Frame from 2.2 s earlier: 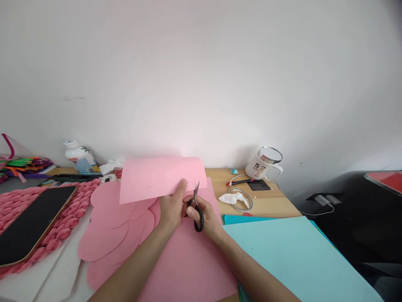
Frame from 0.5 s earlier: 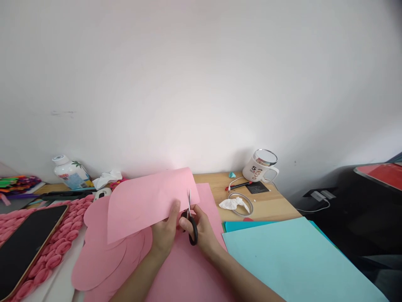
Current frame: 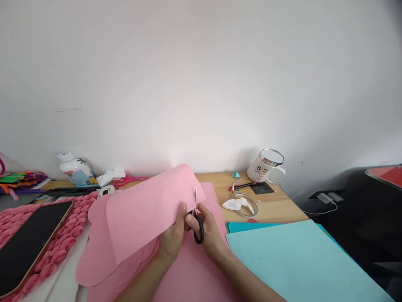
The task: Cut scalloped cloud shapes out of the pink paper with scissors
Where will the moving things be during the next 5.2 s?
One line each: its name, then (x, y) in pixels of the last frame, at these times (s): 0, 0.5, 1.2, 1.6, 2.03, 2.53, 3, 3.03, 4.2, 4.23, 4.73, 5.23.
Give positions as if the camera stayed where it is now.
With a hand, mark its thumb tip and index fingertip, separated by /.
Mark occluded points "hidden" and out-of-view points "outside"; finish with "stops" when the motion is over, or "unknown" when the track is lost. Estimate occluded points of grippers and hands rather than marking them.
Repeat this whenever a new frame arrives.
pink paper sheet: (152, 207) (156, 206) (156, 208) (156, 205) (159, 203) (160, 203) (160, 203) (160, 203) (155, 201) (155, 201) (158, 200) (159, 201)
black-handled scissors: (196, 217) (201, 213) stops
left hand: (185, 205)/(188, 216) (188, 206)/(191, 212) (190, 207)/(188, 201) (189, 206)/(186, 197) (190, 207)/(190, 206) (192, 206)/(195, 221) (193, 206)/(195, 224) (193, 206)/(195, 224) (191, 205)/(192, 207) (191, 205)/(192, 207) (192, 204)/(191, 205) (192, 204)/(192, 221)
right hand: (183, 217)/(189, 216) (188, 214)/(190, 208) (188, 213)/(191, 204) (191, 211)/(190, 202) (189, 212)/(194, 207) (187, 212)/(195, 210) (188, 212)/(195, 209) (188, 212)/(195, 209) (188, 214)/(190, 206) (188, 215)/(190, 204) (190, 215)/(196, 207) (191, 213)/(196, 206)

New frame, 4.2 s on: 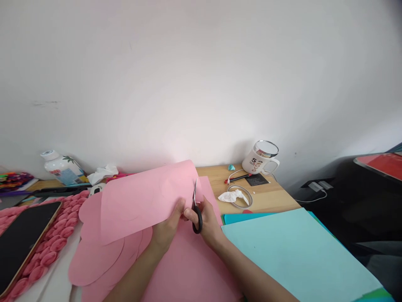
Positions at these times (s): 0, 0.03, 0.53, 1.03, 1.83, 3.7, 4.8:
pink paper sheet: (147, 198) (147, 198) (150, 197) (151, 198) (151, 193) (150, 189) (150, 188)
left hand: (185, 200)/(186, 202) (185, 200)/(186, 202) (185, 200)/(185, 200) (186, 200)/(186, 217) (186, 199)/(186, 218) (182, 198)/(183, 209) (182, 201)/(180, 202)

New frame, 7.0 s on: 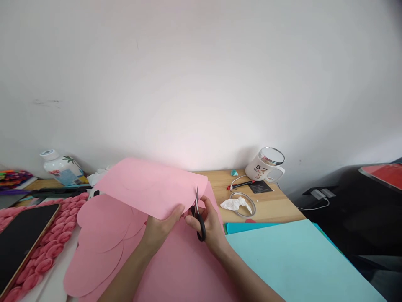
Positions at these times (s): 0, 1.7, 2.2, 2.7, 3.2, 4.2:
pink paper sheet: (153, 188) (149, 198) (151, 195) (150, 194) (151, 192) (156, 192)
black-handled scissors: (197, 215) (191, 223) (193, 223) stops
left hand: (183, 206)/(182, 206) (186, 209)/(189, 216) (187, 208)/(189, 215) (187, 209)/(188, 215) (188, 208)/(189, 220) (187, 206)/(184, 205)
right hand: (183, 220)/(193, 200) (176, 228)/(185, 210) (179, 231)/(187, 212) (178, 230)/(187, 211) (179, 230)/(187, 211) (179, 229)/(193, 214)

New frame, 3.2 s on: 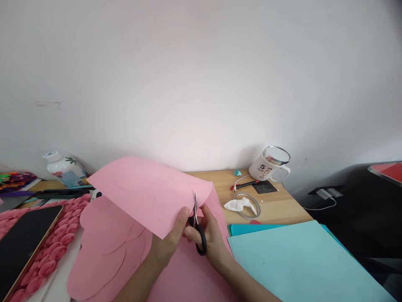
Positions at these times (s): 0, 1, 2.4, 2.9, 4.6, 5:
pink paper sheet: (153, 193) (158, 193) (159, 185) (159, 183) (169, 186) (170, 185)
left hand: (191, 209)/(192, 222) (190, 208)/(187, 207) (186, 207)/(184, 215) (182, 206)/(178, 211) (183, 205)/(181, 215) (182, 206)/(181, 209)
right hand: (182, 232)/(190, 212) (183, 231)/(196, 216) (182, 229)/(195, 214) (182, 229)/(189, 208) (181, 227)/(189, 215) (180, 225)/(188, 221)

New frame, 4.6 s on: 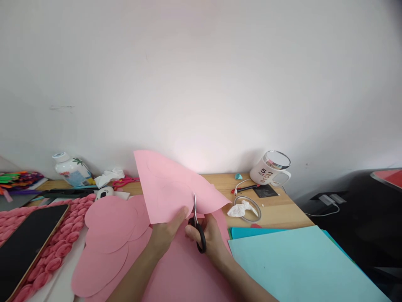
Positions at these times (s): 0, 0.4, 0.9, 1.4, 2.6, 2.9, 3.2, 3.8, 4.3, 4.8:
pink paper sheet: (172, 188) (173, 187) (172, 186) (180, 188) (179, 186) (178, 186) (171, 183) (174, 186) (187, 193) (186, 194)
black-handled scissors: (197, 224) (196, 223) (193, 225) (196, 224) (197, 223) (197, 221) (196, 220) (190, 224) (190, 233) (189, 228)
left hand: (185, 207)/(183, 217) (184, 208)/(183, 210) (184, 206)/(184, 205) (187, 210)/(189, 215) (187, 209)/(189, 216) (185, 208)/(183, 205) (181, 206)/(181, 205) (173, 201)/(169, 205) (177, 201)/(173, 204) (176, 202)/(173, 205)
right hand: (182, 228)/(191, 217) (182, 226)/(190, 223) (180, 233)/(185, 217) (183, 228)/(190, 225) (183, 228)/(190, 227) (182, 228)/(191, 213) (188, 222)/(197, 219) (189, 227)/(193, 219) (189, 238)/(180, 238) (185, 230)/(180, 233)

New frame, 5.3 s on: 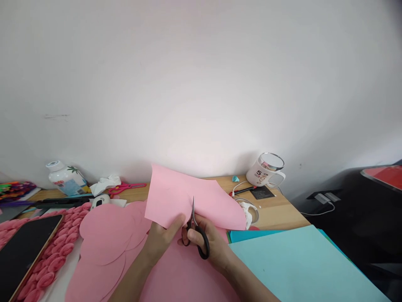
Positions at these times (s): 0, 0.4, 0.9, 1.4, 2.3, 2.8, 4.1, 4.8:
pink paper sheet: (192, 200) (192, 199) (192, 198) (194, 202) (193, 204) (194, 203) (214, 200) (214, 195)
left hand: (186, 215)/(185, 226) (188, 216)/(188, 224) (188, 216)/(189, 223) (188, 215)/(187, 231) (181, 214)/(181, 215) (182, 212)/(180, 209) (181, 211)/(181, 203) (182, 210)/(179, 201)
right hand: (188, 234)/(185, 232) (188, 230)/(186, 229) (187, 230)/(187, 229) (186, 232)/(188, 232) (185, 231)/(190, 238) (183, 237)/(187, 231) (181, 233)/(188, 231) (183, 238)/(190, 234)

